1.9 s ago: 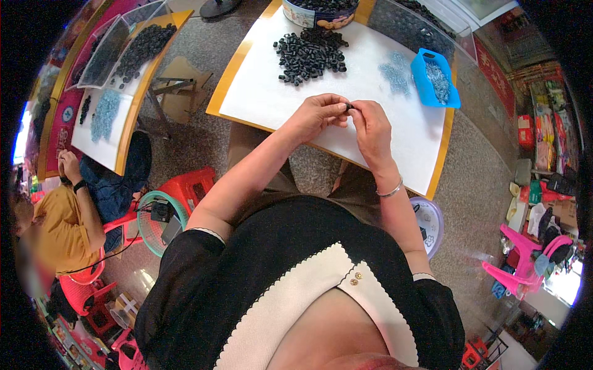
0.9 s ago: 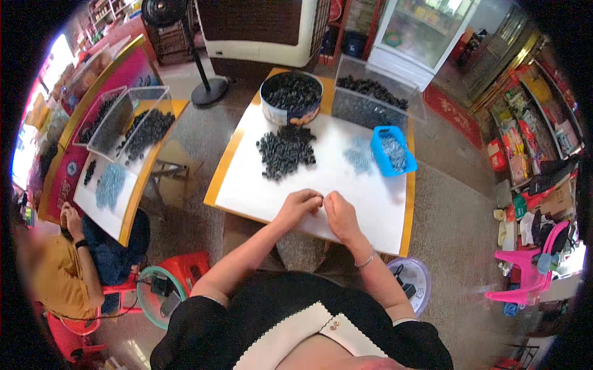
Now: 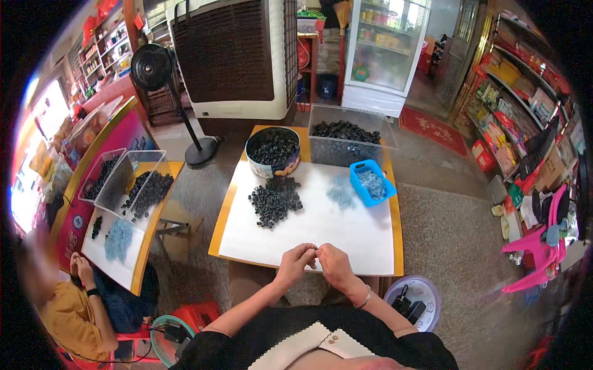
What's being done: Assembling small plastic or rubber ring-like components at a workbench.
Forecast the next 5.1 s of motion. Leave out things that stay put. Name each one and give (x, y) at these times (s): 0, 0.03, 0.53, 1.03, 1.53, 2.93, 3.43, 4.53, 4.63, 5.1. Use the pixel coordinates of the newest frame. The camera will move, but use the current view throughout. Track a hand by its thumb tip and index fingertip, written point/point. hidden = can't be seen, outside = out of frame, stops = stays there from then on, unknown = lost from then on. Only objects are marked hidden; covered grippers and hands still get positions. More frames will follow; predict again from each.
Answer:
right hand: (319, 253)/(322, 255) (319, 252)/(322, 255) (316, 253)/(320, 250) (318, 260)/(315, 250) (314, 267)/(309, 254) (320, 253)/(322, 247) (323, 253)/(321, 247) (320, 259)/(317, 255) stops

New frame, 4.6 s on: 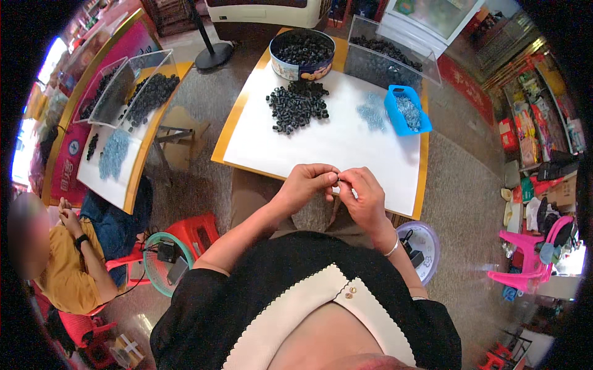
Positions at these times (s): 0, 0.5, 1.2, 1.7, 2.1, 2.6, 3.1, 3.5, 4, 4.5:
black plastic cap assembly: (338, 179) hidden hidden (342, 170) (344, 168) hidden hidden hidden hidden hidden
left hand: (335, 174)/(341, 176) (335, 176)/(341, 182) (335, 172)/(342, 177) (334, 162)/(347, 169) (336, 164)/(345, 167) (318, 155)/(323, 154) (323, 155)/(327, 156) (324, 158)/(327, 159) (322, 155)/(325, 155) (282, 132)/(282, 128)
right hand: (345, 181)/(343, 176) (341, 182)/(339, 174) (338, 186)/(337, 171) (347, 177)/(346, 166) (350, 172)/(350, 165) (391, 90)/(390, 90) (382, 110)/(382, 110) (374, 136)/(375, 133) (362, 149)/(363, 145) (373, 146)/(373, 143)

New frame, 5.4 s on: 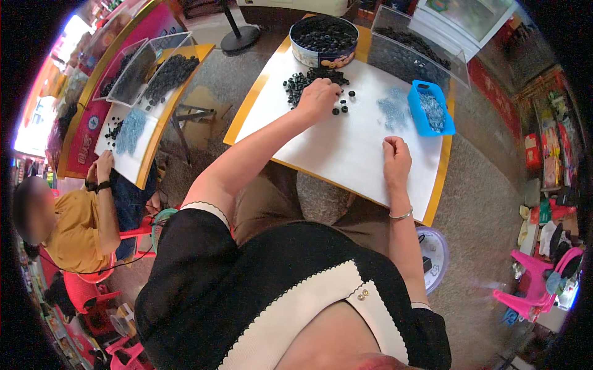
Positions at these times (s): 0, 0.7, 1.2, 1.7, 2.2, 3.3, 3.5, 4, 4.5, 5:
black plastic ring cap: hidden (342, 135) (342, 148) (327, 148) (314, 148) (326, 133) (329, 135) (341, 145) (340, 149) (349, 161)
left hand: (334, 98)/(336, 95) (336, 133)/(346, 128) (338, 149)/(344, 141) (332, 173)/(340, 170) (307, 147)/(315, 143) (316, 130)/(328, 126) (319, 132)/(330, 128) (332, 141)/(343, 137) (336, 147)/(343, 144) (344, 161)/(349, 156)
right hand: (387, 144)/(388, 140) (357, 148)/(358, 143) (351, 150)/(351, 145) (337, 173)/(342, 170) (313, 120)/(313, 114) (348, 140)/(343, 129) (349, 143)/(347, 135) (352, 149)/(351, 143) (346, 155)/(349, 150) (355, 168)/(354, 164)

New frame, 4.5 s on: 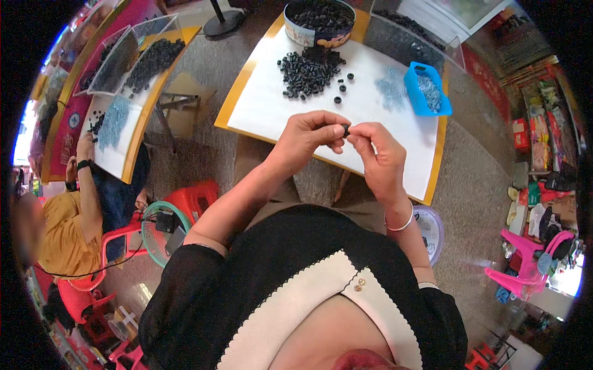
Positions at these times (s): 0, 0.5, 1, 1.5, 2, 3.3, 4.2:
black plastic ring cap: (345, 130) (351, 143) (350, 150) (353, 143) (358, 135) (366, 132) (369, 138)
left hand: (340, 129)/(346, 126) (346, 143)/(351, 138) (345, 148)/(350, 145) (350, 143)/(354, 138) (353, 133)/(357, 131) (361, 125)/(365, 130) (364, 129)/(367, 133)
right hand: (352, 137)/(355, 132) (358, 150)/(357, 146) (354, 157)/(358, 152) (355, 151)/(362, 153) (357, 141)/(361, 141) (369, 137)/(374, 132) (376, 144)/(377, 138)

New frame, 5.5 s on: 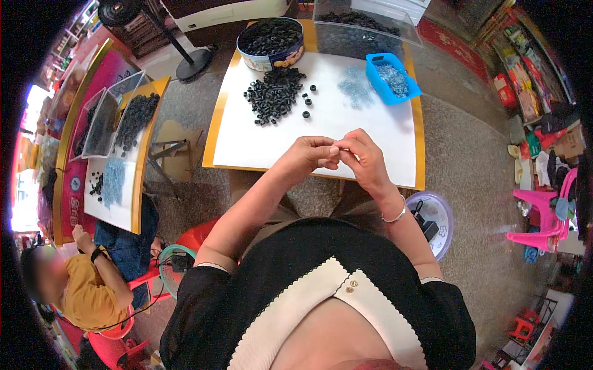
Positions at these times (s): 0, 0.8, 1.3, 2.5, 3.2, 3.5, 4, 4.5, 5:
black plastic ring cap: (306, 114) (306, 114) (306, 114) (305, 114) (312, 130) (310, 131) (302, 126) (302, 135) (272, 146)
left hand: (335, 145)/(340, 146) (332, 135)/(341, 140) (329, 129)/(344, 136) (307, 135)/(311, 135) (310, 134)/(312, 128) (305, 132)/(308, 126) (301, 127)/(307, 121) (301, 134)/(310, 128) (271, 146)/(279, 139)
right hand: (341, 151)/(338, 145) (340, 149)/(339, 138) (348, 140)/(347, 130) (313, 114)/(315, 111) (328, 127)/(325, 130) (346, 106)/(348, 105) (311, 126)/(314, 125) (315, 124)/(317, 129) (278, 122)/(278, 119)

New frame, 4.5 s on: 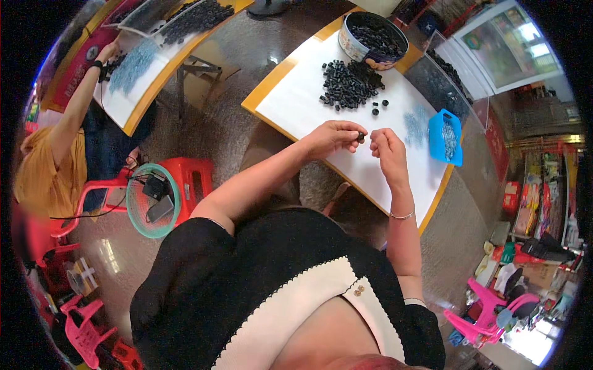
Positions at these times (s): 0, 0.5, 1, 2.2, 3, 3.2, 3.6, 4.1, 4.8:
black plastic ring cap: (360, 138) (329, 130) (355, 123) (375, 140) (374, 144) (376, 146) (381, 158) hidden hidden
small black plastic insert: hidden hidden (365, 123) (383, 143) hidden hidden hidden hidden hidden
left hand: (356, 134)/(364, 134) (323, 127)/(333, 125) (348, 120)/(357, 118) (371, 135)/(377, 136) (374, 140)/(376, 139) (375, 142)/(378, 142) (382, 154)/(383, 151) (375, 151)/(378, 152) (366, 157)/(367, 158)
right hand: (372, 134)/(370, 139) (337, 109)/(339, 106) (370, 128)/(367, 118) (385, 148)/(388, 141) (382, 152)/(386, 146) (388, 154)/(390, 150) (389, 164)/(393, 160) (383, 165)/(389, 159) (374, 170)/(378, 163)

